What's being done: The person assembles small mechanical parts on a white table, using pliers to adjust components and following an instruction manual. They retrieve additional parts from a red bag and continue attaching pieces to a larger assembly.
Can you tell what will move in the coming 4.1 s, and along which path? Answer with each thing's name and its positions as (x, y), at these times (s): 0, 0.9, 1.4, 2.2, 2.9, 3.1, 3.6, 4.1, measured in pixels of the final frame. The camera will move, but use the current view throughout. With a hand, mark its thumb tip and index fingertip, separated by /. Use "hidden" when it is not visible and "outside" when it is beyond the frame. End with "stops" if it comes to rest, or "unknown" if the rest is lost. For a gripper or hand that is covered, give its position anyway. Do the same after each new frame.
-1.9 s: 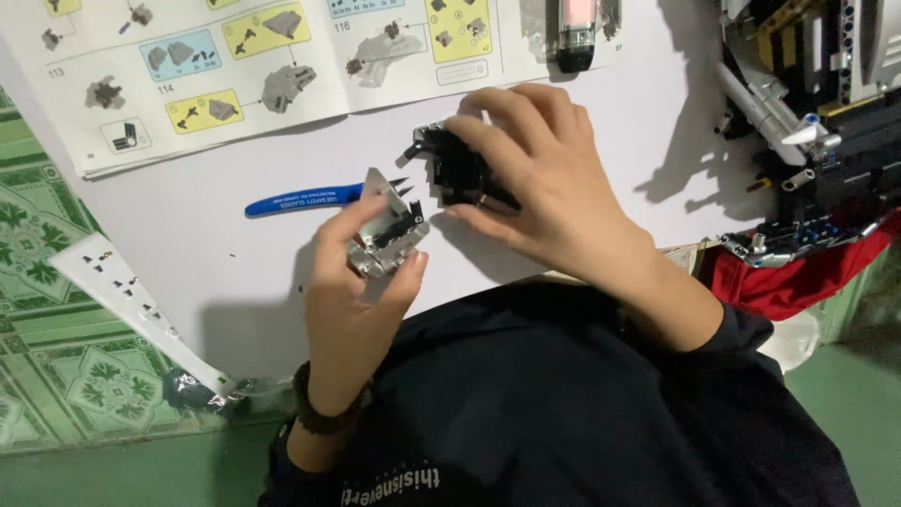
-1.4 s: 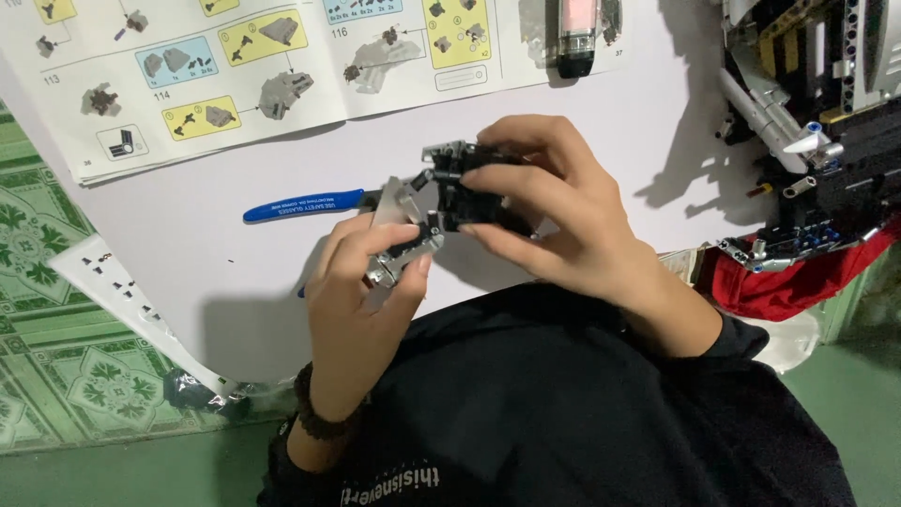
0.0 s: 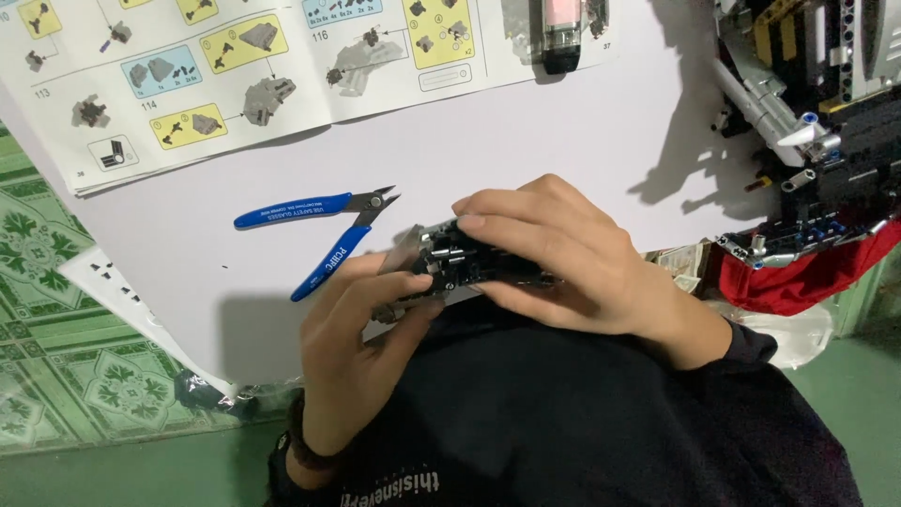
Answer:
silver panel brick subassembly: (408, 275) (412, 293) (419, 299) (414, 303) (444, 296) (491, 271) (472, 241) (464, 275)
black and silver brick assembly: (479, 261) (476, 284) (489, 281) (517, 233) (439, 183) stops
left hand: (438, 309)/(423, 281) (454, 314)/(424, 293) (467, 324)/(380, 257) (456, 320)/(417, 277) (468, 310)/(443, 279) (509, 288)/(491, 252) (491, 267)/(477, 225) (498, 283)/(436, 249)
right hand: (480, 289)/(465, 226) (484, 309)/(475, 262) (495, 314)/(502, 264) (506, 280)/(536, 204) (594, 349)/(596, 356) (690, 301)/(691, 298) (682, 302)/(696, 287) (704, 396)/(689, 366)

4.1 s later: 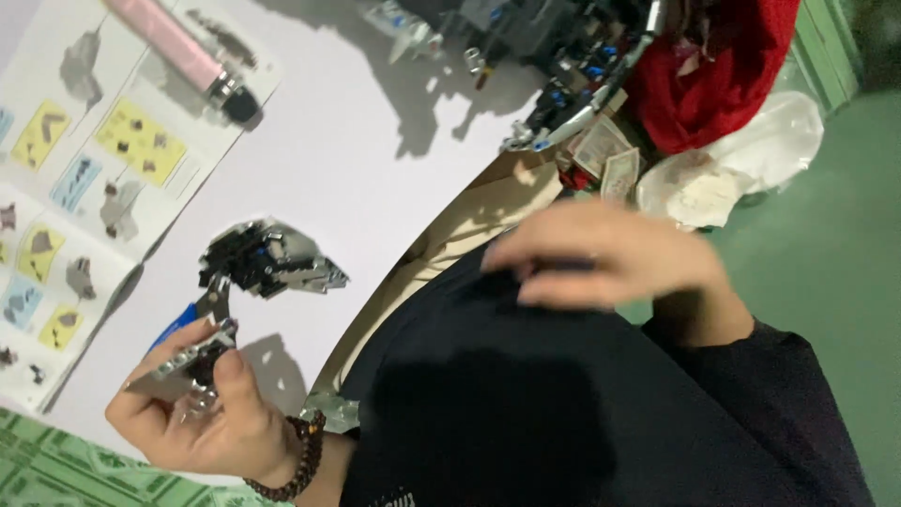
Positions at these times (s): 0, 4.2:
left hand: (223, 351)/(165, 358) (574, 244)/(589, 228)
right hand: (532, 296)/(500, 278) (666, 108)/(672, 90)

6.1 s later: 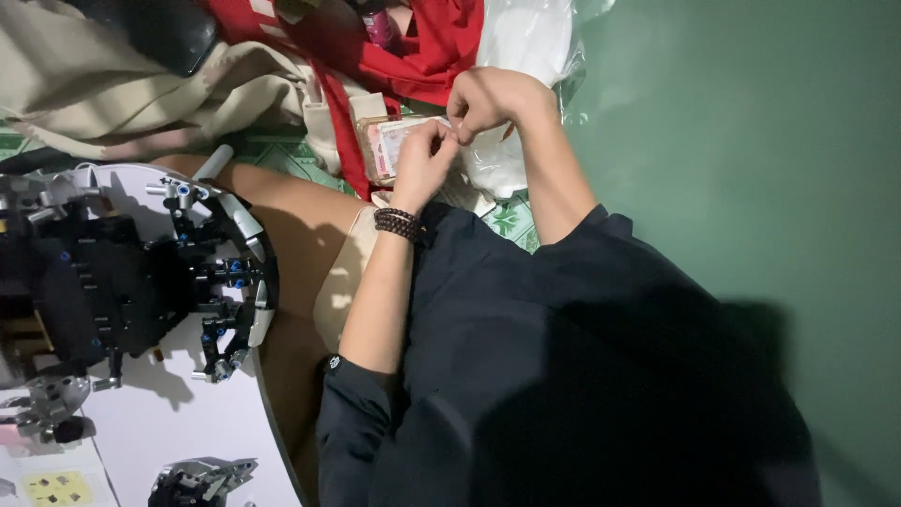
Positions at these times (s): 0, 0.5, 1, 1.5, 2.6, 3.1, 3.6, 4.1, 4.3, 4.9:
tiny white scrap: (448, 125) (350, 293) outside outside outside outside outside outside outside outside
left hand: (452, 139)/(449, 148) (394, 289)/(405, 285) outside outside outside outside outside outside outside outside
right hand: (474, 141)/(467, 136) (470, 166)/(451, 134) outside outside outside outside outside outside outside outside

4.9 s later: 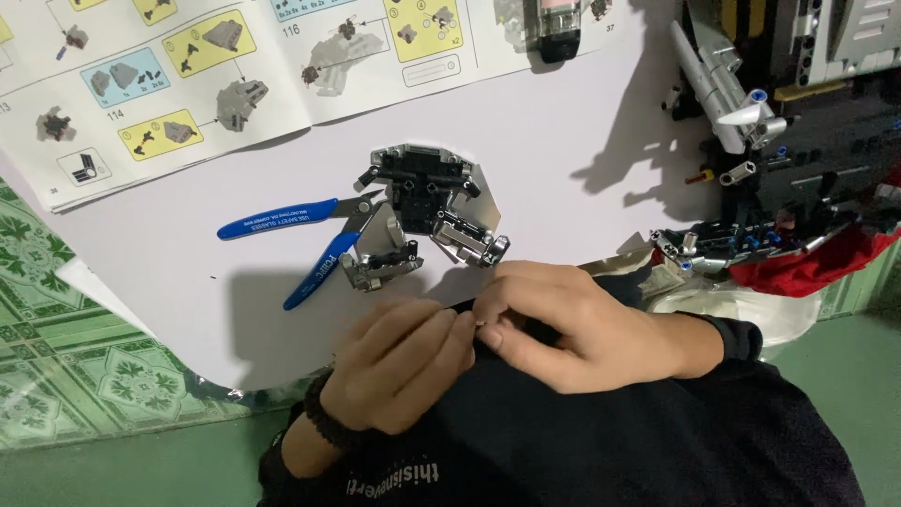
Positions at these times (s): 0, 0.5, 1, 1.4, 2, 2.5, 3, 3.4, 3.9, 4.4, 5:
silver panel brick subassembly: (380, 253) (380, 253) (380, 253) (380, 253) (380, 253) (380, 253) (380, 253) (380, 253) (380, 253) (380, 253) (408, 270)
tiny white scrap: (477, 324) (475, 319) (473, 307) (472, 299) (461, 301) (480, 308) (486, 321) (488, 329) (487, 323) (483, 329) (486, 313)
left hand: (473, 332)/(469, 320) (467, 331)/(465, 317) (461, 317)/(459, 306) (464, 311)/(463, 297) (459, 310)/(447, 300) (479, 323)/(470, 310) (478, 337)/(479, 325) (478, 348)/(478, 333) (479, 325)/(473, 321) (478, 336)/(474, 325) (431, 266)/(418, 257)
right hand: (489, 334)/(491, 336) (499, 328)/(485, 325) (490, 321)/(479, 305) (485, 310)/(482, 301) (482, 338)/(465, 306) (503, 323)/(490, 306) (510, 327)/(500, 325) (511, 335)/(502, 336) (496, 329)/(494, 320) (490, 331)/(490, 327) (507, 303)/(502, 304)

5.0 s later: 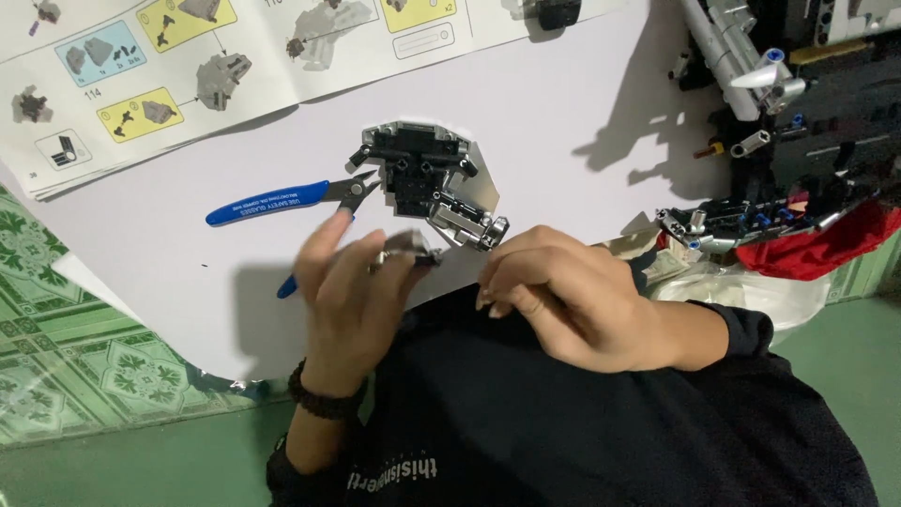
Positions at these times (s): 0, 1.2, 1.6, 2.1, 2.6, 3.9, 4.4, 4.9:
silver panel brick subassembly: (401, 256) (479, 283) (480, 285) (477, 281) (484, 299) (502, 308) (496, 336) (493, 354)
blue-handled cutting pliers: (307, 211) (307, 211) (307, 211) (307, 211) (307, 211) (307, 211) (307, 211) (290, 241)
left hand: (427, 254)/(412, 244) (462, 291)/(469, 288) (470, 294)/(471, 288) (464, 296)/(470, 290) (469, 315)/(467, 314) (500, 299)/(482, 317) (515, 410)/(481, 309) (315, 261)/(254, 214)
right hand: (503, 290)/(498, 290) (529, 286)/(527, 294) (530, 287)/(523, 294) (522, 300)/(516, 292) (523, 324)/(526, 310) (523, 302)/(532, 305) (521, 296)/(532, 310) (511, 324)/(529, 332)

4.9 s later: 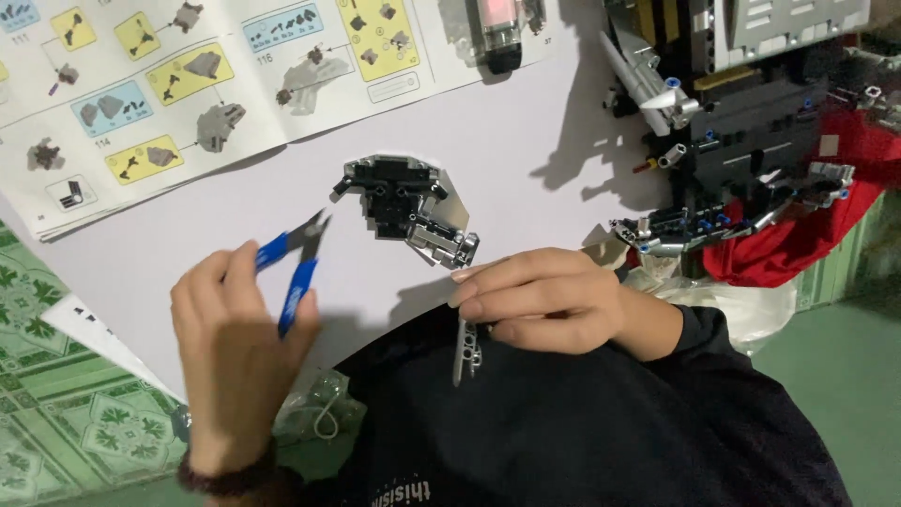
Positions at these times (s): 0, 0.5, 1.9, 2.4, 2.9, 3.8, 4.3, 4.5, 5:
silver panel brick subassembly: (466, 342) (471, 302) (477, 299) (467, 304) (465, 310) (474, 324) (476, 324) (473, 324) (468, 318)
blue-handled cutting pliers: (287, 268) (410, 361) (431, 352) (436, 360) (429, 368) (416, 380) (403, 378) (414, 373) (419, 372)
left hand: (309, 288)/(254, 248) (398, 402)/(365, 338) (408, 372)/(396, 340) (392, 336)/(392, 358) (380, 365)/(391, 358) (399, 424)/(371, 362) (391, 421)/(362, 354) (407, 420)/(371, 345) (402, 410)/(381, 358)
right hand: (487, 327)/(502, 332) (489, 311)/(501, 318) (492, 312)/(502, 315) (485, 314)/(495, 315) (483, 313)/(495, 322) (484, 333)/(507, 342) (484, 327)/(504, 333) (485, 328)/(502, 333) (481, 329)/(497, 331)

